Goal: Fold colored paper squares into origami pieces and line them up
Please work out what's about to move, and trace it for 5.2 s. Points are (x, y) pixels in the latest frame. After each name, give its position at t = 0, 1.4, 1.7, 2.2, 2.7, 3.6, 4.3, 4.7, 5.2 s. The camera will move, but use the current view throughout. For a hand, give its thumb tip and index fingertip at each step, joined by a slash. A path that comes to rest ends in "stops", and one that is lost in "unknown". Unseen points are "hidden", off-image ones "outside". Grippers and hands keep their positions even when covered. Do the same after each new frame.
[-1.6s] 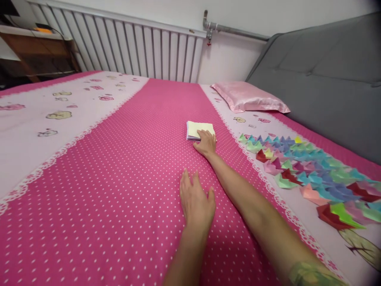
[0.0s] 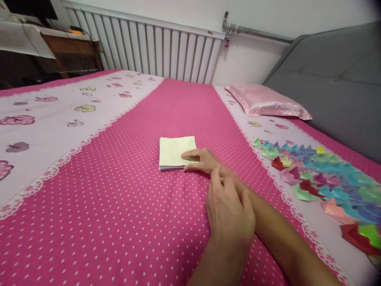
pale yellow paper square: (177, 151) (177, 149) (177, 147) (197, 137) (248, 215) (238, 204) (254, 213) outside (252, 214)
left hand: (241, 191)/(234, 173) (243, 192)/(236, 177) (245, 194)/(236, 177) (252, 185)/(252, 168) (246, 176)/(236, 159) (247, 211)/(236, 189) (241, 209)/(236, 190) (279, 253)/(281, 217) (245, 197)/(246, 180)
right hand: (184, 169)/(180, 157) (186, 161)/(182, 155) (186, 159)/(183, 156) (217, 144)/(212, 142) (266, 258)/(259, 237) (242, 203)/(242, 184) (281, 190)/(272, 176) (346, 219)/(282, 223) (258, 206)/(258, 184)

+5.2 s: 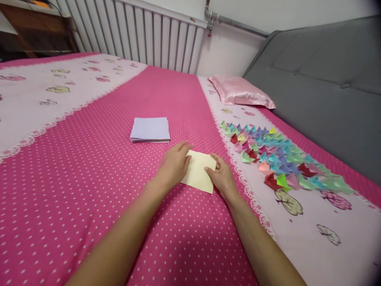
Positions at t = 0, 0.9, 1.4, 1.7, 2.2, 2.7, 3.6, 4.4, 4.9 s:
pale yellow paper square: (198, 171) (198, 168) (194, 171) (193, 173) (193, 174) (194, 174) (203, 167) (201, 154) (206, 150)
left hand: (189, 155)/(193, 146) (196, 179)/(195, 161) (196, 176)/(191, 160) (196, 175)/(187, 158) (174, 161)/(175, 156) (173, 181)/(186, 161) (191, 169)/(195, 160) unknown
right hand: (205, 167)/(210, 153) (185, 177)/(185, 158) (190, 174)/(195, 158) (194, 172)/(200, 159) (213, 166)/(216, 152) (219, 180)/(210, 162) (213, 166)/(213, 159) (213, 165)/(214, 160) (216, 157)/(218, 153)

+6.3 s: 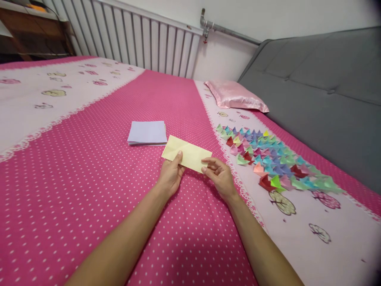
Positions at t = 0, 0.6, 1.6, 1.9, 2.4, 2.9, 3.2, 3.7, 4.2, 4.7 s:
pale yellow paper square: (188, 154) (186, 157) (190, 154) (191, 154) (191, 154) (191, 154) (188, 152) (190, 150) (205, 159) (204, 156)
left hand: (182, 151)/(182, 145) (185, 152)/(185, 150) (197, 162)/(199, 158) (201, 166)/(200, 158) (200, 165)/(199, 161) (200, 164)/(197, 161) (196, 162)/(194, 159) (193, 161)/(192, 155) (191, 164)/(195, 159) (192, 162)/(194, 154)
right hand: (202, 169)/(202, 161) (204, 173)/(197, 163) (205, 166)/(207, 169) (205, 166)/(212, 161) (205, 165)/(210, 157) (205, 166)/(210, 158) (210, 162)/(213, 156) (211, 161)/(216, 153) (203, 170)/(214, 145) (207, 167)/(206, 161)

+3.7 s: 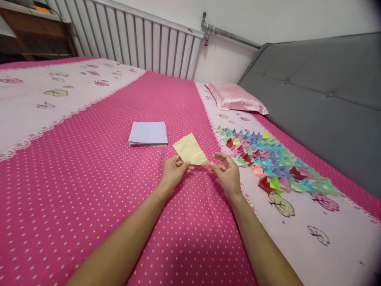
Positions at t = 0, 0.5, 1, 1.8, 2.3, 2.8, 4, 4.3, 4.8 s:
pale yellow paper square: (190, 151) (205, 160) (204, 157) (199, 160) (197, 157) (200, 156) (197, 161) (196, 154) (193, 152)
left hand: (193, 162)/(192, 156) (191, 165)/(195, 160) (192, 162)/(195, 155) (195, 169)/(198, 157) (201, 170)/(199, 158) (201, 166)/(183, 144) (206, 173)/(202, 170) (198, 165)/(195, 160) (185, 155)/(185, 156)
right hand: (211, 162)/(216, 154) (203, 171)/(214, 146) (207, 168)/(206, 162) (207, 171)/(202, 167) (207, 166)/(206, 169) (209, 163)/(217, 150) (216, 159)/(217, 162) (220, 157)/(217, 161) (206, 174)/(202, 173)

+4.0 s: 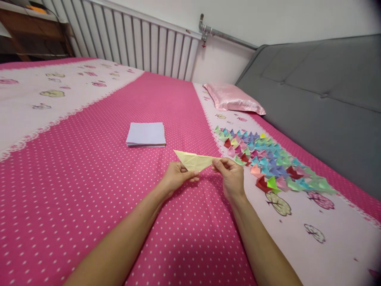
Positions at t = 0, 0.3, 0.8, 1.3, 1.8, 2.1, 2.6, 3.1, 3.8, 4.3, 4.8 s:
pale yellow paper square: (195, 161) (194, 155) (191, 153) (205, 172) (205, 174) (205, 171) (203, 176) (203, 180) (194, 179) stops
left hand: (204, 174)/(200, 171) (196, 165)/(193, 161) (183, 155)/(183, 156) (197, 165)/(196, 170) (198, 166)/(197, 171) (197, 164)/(197, 168) (201, 166)/(202, 168) (203, 176)/(206, 165) (191, 181)/(196, 171) (190, 184)/(191, 170) (191, 185)/(189, 169)
right hand: (214, 160)/(215, 162) (218, 158)/(214, 161) (204, 174)/(200, 173) (218, 162)/(210, 158) (211, 166)/(208, 161) (206, 169)/(202, 162) (200, 168)/(200, 162) (201, 171)/(200, 164) (196, 188)/(191, 170) (191, 184)/(191, 169) (193, 185)/(194, 168)

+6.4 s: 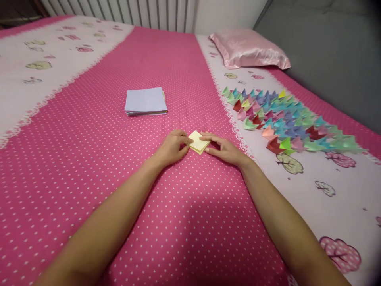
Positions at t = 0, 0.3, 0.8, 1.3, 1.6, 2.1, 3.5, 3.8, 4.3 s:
left hand: (189, 146)/(194, 143) (190, 143)/(193, 143) (187, 140)/(188, 134) (191, 142)/(193, 143) (189, 143)/(193, 144) (183, 143)/(191, 145) (188, 145)/(190, 135) (188, 145)/(191, 134) (186, 144)/(190, 143)
right hand: (205, 150)/(198, 138) (206, 147)/(199, 138) (200, 142)/(201, 133) (200, 141)/(197, 136) (205, 143)/(197, 135) (213, 147)/(198, 134) (203, 146)/(203, 137) (204, 146)/(203, 135) (206, 147)/(203, 142)

